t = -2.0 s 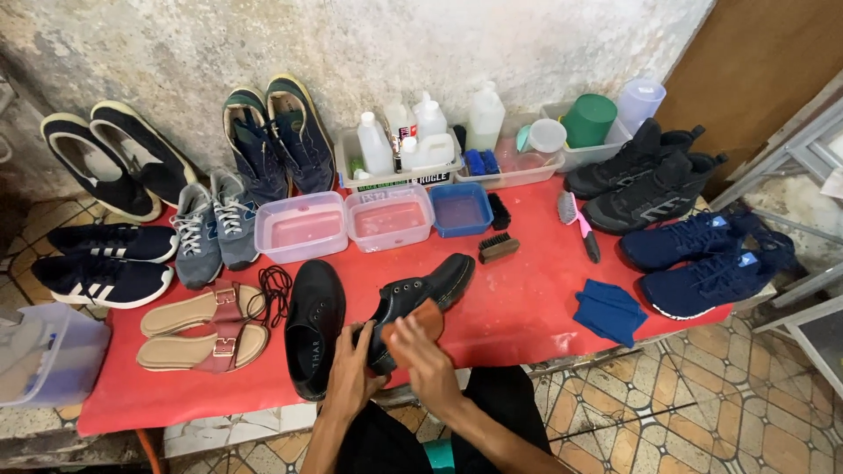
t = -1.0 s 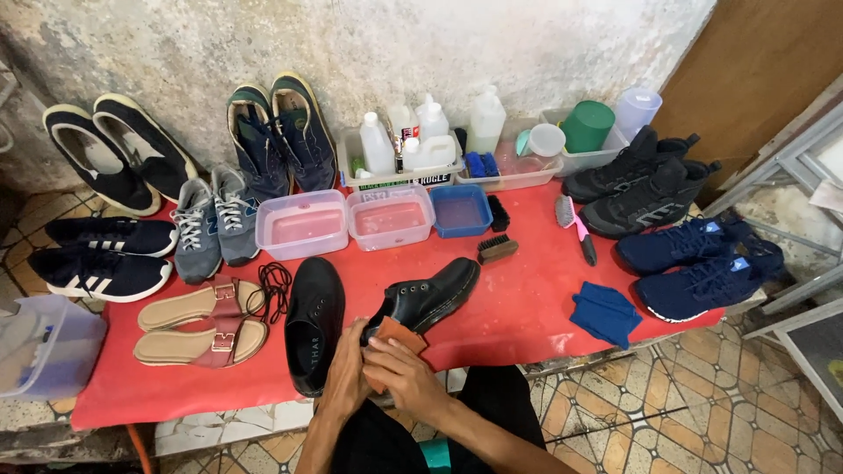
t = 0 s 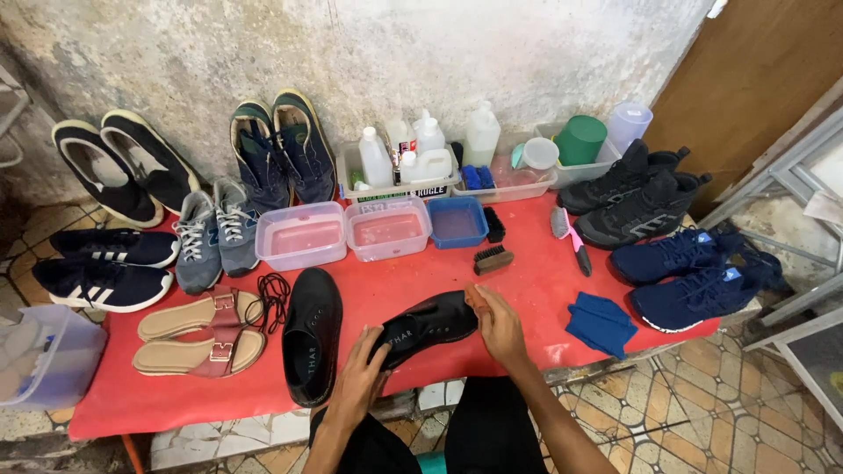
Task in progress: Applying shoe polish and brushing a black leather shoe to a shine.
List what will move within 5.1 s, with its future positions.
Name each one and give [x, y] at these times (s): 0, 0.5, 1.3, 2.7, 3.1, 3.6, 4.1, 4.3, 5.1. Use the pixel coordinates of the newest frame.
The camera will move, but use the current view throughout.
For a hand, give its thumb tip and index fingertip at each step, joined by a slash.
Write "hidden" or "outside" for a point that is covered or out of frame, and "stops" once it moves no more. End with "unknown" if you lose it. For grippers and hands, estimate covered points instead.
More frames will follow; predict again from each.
orange-brown cloth: [474, 302] [461, 310] [467, 327] [430, 391] [451, 370] [477, 365] [478, 376] [477, 381] [451, 371]
left hand: [388, 365]/[388, 345] [392, 358]/[388, 346] [397, 364]/[388, 355] [410, 380]/[420, 360] [409, 377]/[424, 369] [460, 367]/[460, 359] [437, 364]/[457, 358] [440, 364]/[460, 355] [408, 351]/[428, 337]
right hand: [484, 304]/[477, 287] [464, 319]/[440, 307] [464, 339]/[468, 318] [429, 367]/[445, 369] [449, 360]/[452, 355] [472, 349]/[468, 332] [478, 357]/[482, 350] [480, 370]/[488, 367] [452, 381]/[452, 380]

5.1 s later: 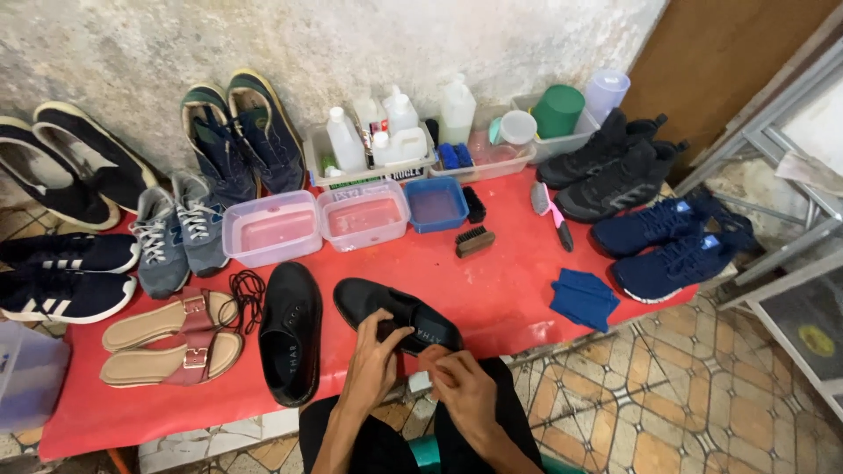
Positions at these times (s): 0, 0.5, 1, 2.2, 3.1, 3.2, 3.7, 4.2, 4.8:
black leather shoe: [398, 316] [393, 321] [382, 324] [384, 334] [388, 321] [392, 325] [395, 324] [392, 320] [393, 327]
orange-brown cloth: [436, 361] [473, 333] [426, 308] [412, 342] [433, 361] [451, 340] [528, 208] [518, 209] [518, 209]
left hand: [390, 345]/[410, 329] [409, 350]/[383, 319] [402, 343]/[370, 301] [377, 330]/[379, 318] [382, 322]/[382, 308] [383, 321]/[382, 308] [384, 323]/[384, 309] [388, 320]/[382, 307] [365, 291]/[367, 303]
right hand: [438, 370]/[437, 369] [463, 321]/[463, 317] [412, 307]/[400, 297] [410, 330]/[393, 311] [436, 361]/[433, 329] [455, 340]/[457, 303] [531, 207]/[537, 195] [404, 320]/[397, 287] [391, 284]/[396, 284]

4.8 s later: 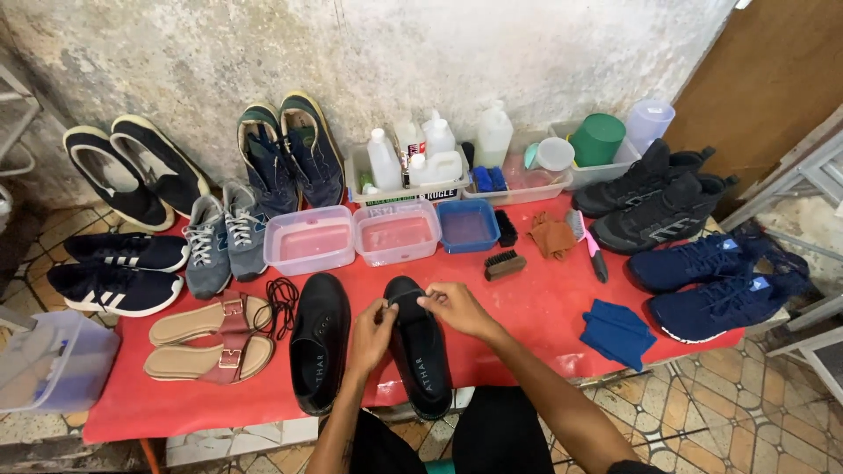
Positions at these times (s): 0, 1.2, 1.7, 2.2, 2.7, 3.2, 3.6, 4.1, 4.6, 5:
wooden shoe brush: [504, 266] [502, 266] [411, 311] [402, 313] [419, 302] [414, 322] [401, 310] [405, 310] [416, 313] [412, 305]
left hand: [393, 307]/[393, 319] [394, 310]/[409, 297] [389, 308]/[398, 284] [387, 309]/[394, 288] [388, 307]/[395, 285] [391, 307]/[398, 288] [389, 308]/[393, 284] [390, 307]/[390, 287] [391, 306]/[398, 285] [391, 308]/[397, 292]
right hand: [418, 302]/[423, 302] [485, 278]/[516, 255] [398, 332]/[413, 288] [386, 331]/[403, 291] [401, 318]/[425, 287] [407, 346]/[398, 305] [404, 332]/[383, 289] [413, 334]/[376, 288] [418, 338]/[399, 296] [414, 333]/[396, 291]

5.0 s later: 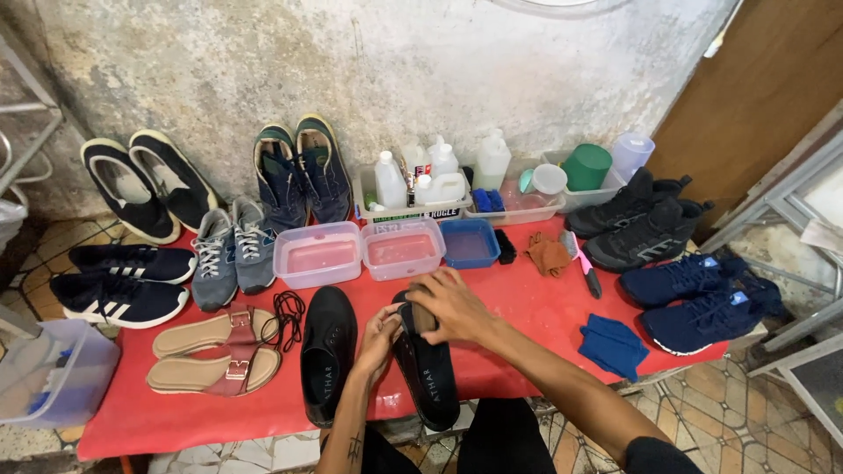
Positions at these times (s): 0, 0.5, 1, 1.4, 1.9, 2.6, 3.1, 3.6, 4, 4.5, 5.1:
wooden shoe brush: [424, 313] [419, 316] [427, 333] [438, 312] [418, 317] [421, 317] [407, 319] [420, 319] stops
right hand: [426, 340]/[409, 299] [421, 341]/[406, 303] [428, 358]/[411, 320] [424, 330]/[428, 294] [399, 335]/[413, 300] [402, 332]/[425, 301] [388, 330]/[413, 301] [401, 328]/[424, 299] stops

